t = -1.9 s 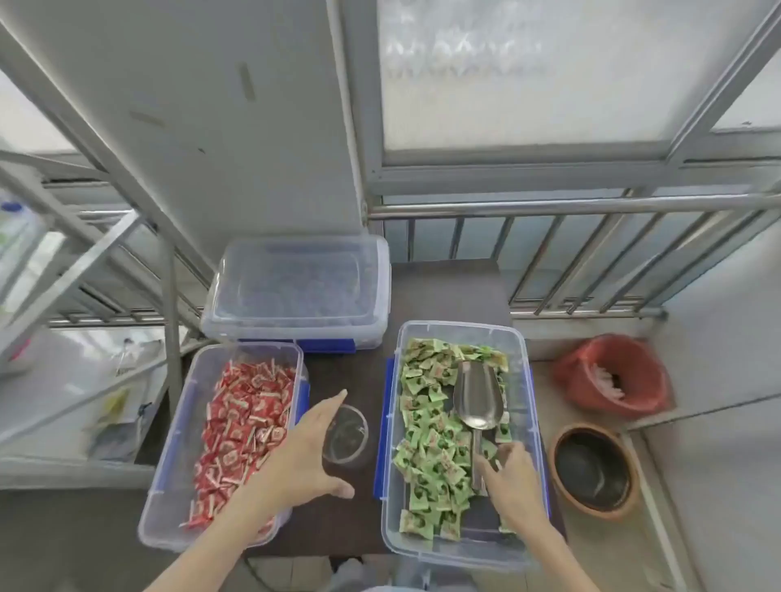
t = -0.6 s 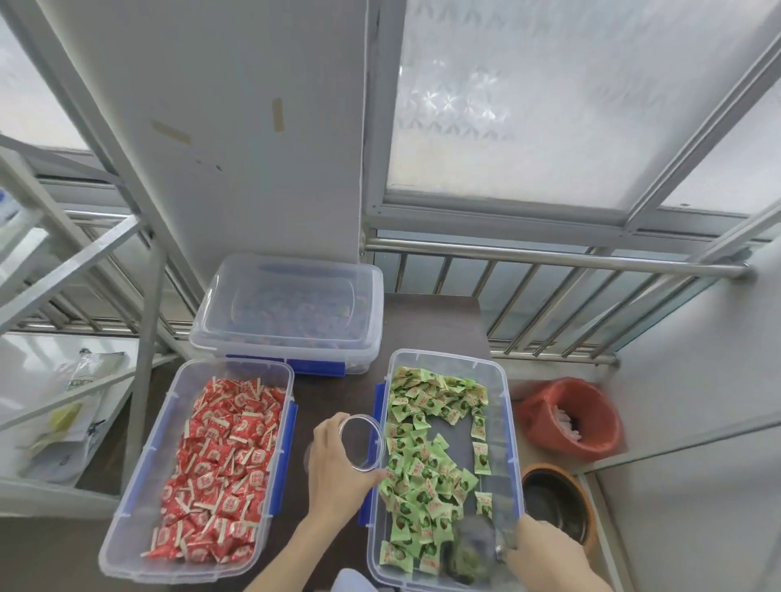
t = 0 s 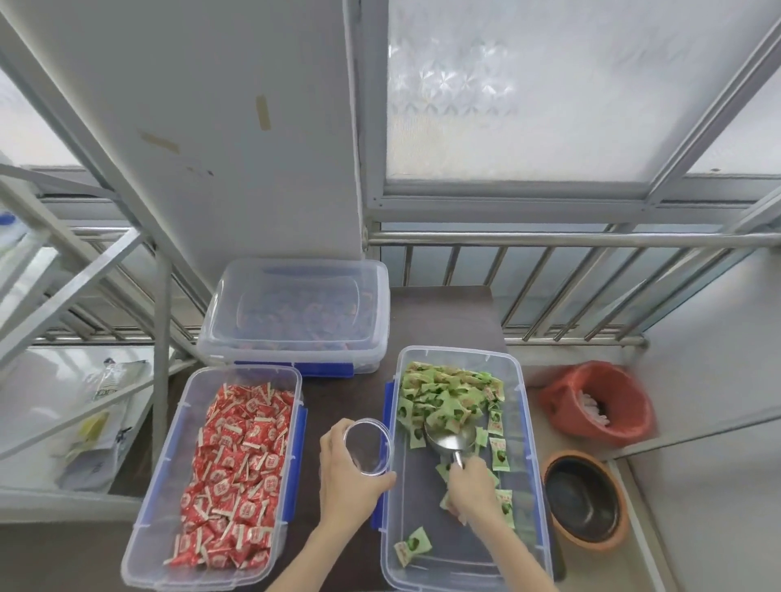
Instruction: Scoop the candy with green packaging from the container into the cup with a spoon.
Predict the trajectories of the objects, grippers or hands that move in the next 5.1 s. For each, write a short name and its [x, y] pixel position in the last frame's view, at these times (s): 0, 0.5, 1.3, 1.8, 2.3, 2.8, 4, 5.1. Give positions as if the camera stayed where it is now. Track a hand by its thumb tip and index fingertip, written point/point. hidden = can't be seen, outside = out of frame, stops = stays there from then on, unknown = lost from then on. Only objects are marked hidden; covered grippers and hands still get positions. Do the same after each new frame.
clear plastic cup: [365, 448] [364, 452] [375, 445] [365, 451] [366, 442] [363, 452] [382, 432] [364, 447]
metal scoop: [450, 430] [454, 459] [418, 445] [441, 467] [459, 485] [435, 420] [415, 432] [454, 412]
bunch of green-wrapped candies: [450, 415] [453, 454] [405, 453] [363, 455] [364, 446] [361, 458] [381, 436] [365, 452]
left hand: [394, 476]/[355, 421] [392, 487]/[359, 425] [402, 468]/[393, 413] [394, 489]/[362, 425] [399, 475]/[360, 419] [393, 480]/[356, 429] [411, 467]/[389, 406] [394, 478]/[358, 424]
right hand: [461, 470]/[455, 479] [471, 517]/[458, 515] [475, 436]/[484, 446] unknown

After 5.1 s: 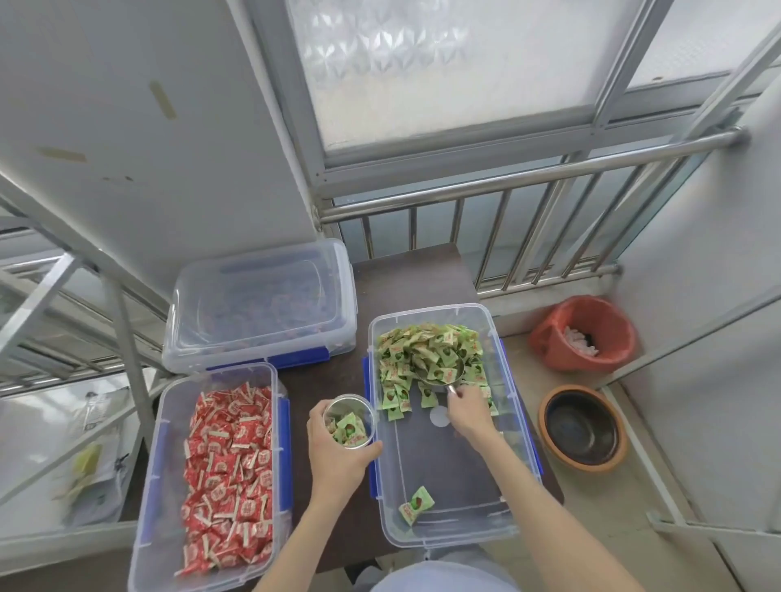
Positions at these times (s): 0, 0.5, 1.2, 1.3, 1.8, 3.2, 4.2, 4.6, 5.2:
clear plastic cup: [348, 424] [350, 419] [355, 406] [351, 406] [348, 416] [350, 409] [345, 412] [344, 409] [347, 402]
metal scoop: [434, 372] [456, 419] [364, 404] [360, 401] [457, 440] [386, 408] [430, 387] [411, 377] [405, 388]
bunch of green-wrapped candies: [348, 428] [349, 423] [355, 404] [351, 406] [347, 417] [347, 407] [345, 412] [344, 409] [347, 402]
left hand: [382, 447]/[338, 403] [387, 444]/[345, 396] [390, 431]/[351, 377] [390, 431]/[350, 377] [385, 436]/[343, 392] [389, 434]/[351, 379] [386, 432]/[340, 392] [382, 428]/[335, 390] [385, 427]/[342, 378]
right hand: [454, 393]/[452, 408] [486, 456]/[477, 466] [392, 381]/[397, 385] [391, 378]/[402, 384] [492, 448]/[518, 463] [446, 409]/[452, 426] [456, 400]/[470, 418] [433, 412]/[421, 417] [466, 413]/[453, 417]

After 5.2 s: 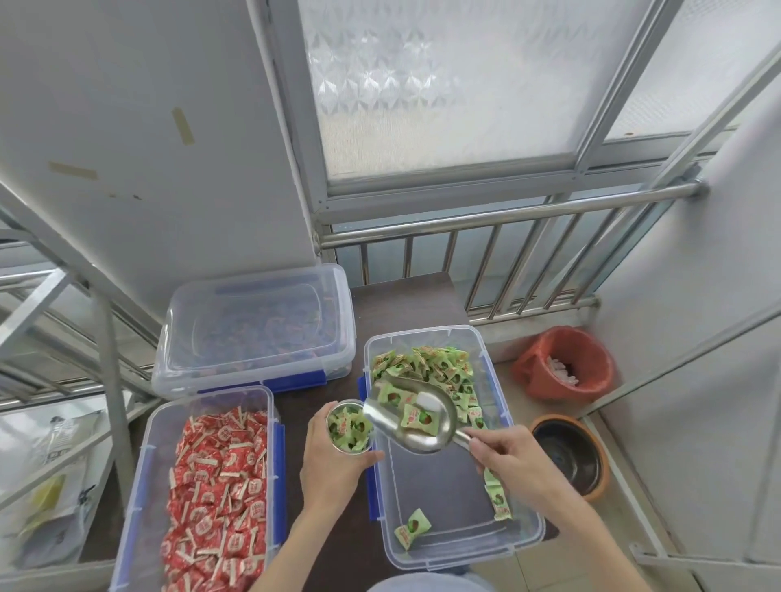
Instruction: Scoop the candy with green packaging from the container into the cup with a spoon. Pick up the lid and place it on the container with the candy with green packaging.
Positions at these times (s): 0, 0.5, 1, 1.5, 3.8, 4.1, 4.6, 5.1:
clear plastic cup: [349, 428] [348, 433] [328, 433] [325, 437] [326, 452] stops
metal scoop: [412, 414] [378, 400] [471, 456] [455, 429] [432, 408] stops
translucent plastic lid: [256, 322] [256, 322] [256, 322] [256, 322] [455, 435] stops
bunch of green-wrapped candies: [349, 428] [348, 433] [330, 432] [326, 437] [325, 451] stops
left hand: [386, 455]/[342, 404] [389, 456]/[341, 408] [369, 448]/[322, 412] [367, 452]/[319, 417] [433, 505]/[440, 494] [391, 484]/[351, 482] [415, 475]/[382, 472] [410, 469]/[367, 462]
right hand: [470, 439]/[457, 443] [412, 395]/[411, 394] [499, 464]/[526, 487] [484, 457]/[481, 484] [435, 332]/[439, 321] [446, 328]/[472, 304] [499, 405]/[501, 422] [500, 403]/[516, 415]

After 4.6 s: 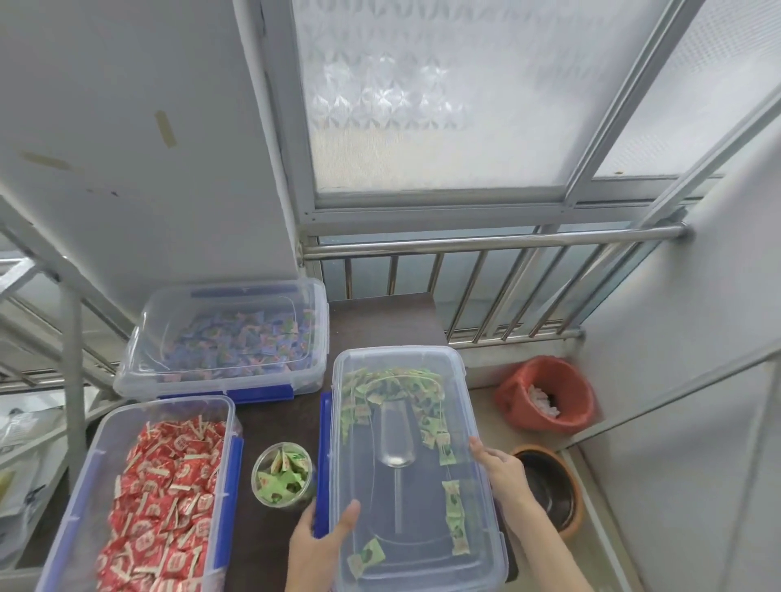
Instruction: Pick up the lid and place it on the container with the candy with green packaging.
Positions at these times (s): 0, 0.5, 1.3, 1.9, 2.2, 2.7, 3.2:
left hand: [365, 507]/[337, 499] [363, 500]/[323, 486] [351, 475]/[316, 449] [362, 476]/[330, 440] [357, 477]/[323, 446] [350, 467]/[321, 444] [357, 470]/[303, 474]
right hand: [462, 437]/[465, 455] [464, 435]/[480, 448] [456, 451]/[481, 427] [452, 447]/[469, 441] [457, 448]/[470, 441] [460, 440]/[458, 447] [448, 440]/[497, 440]

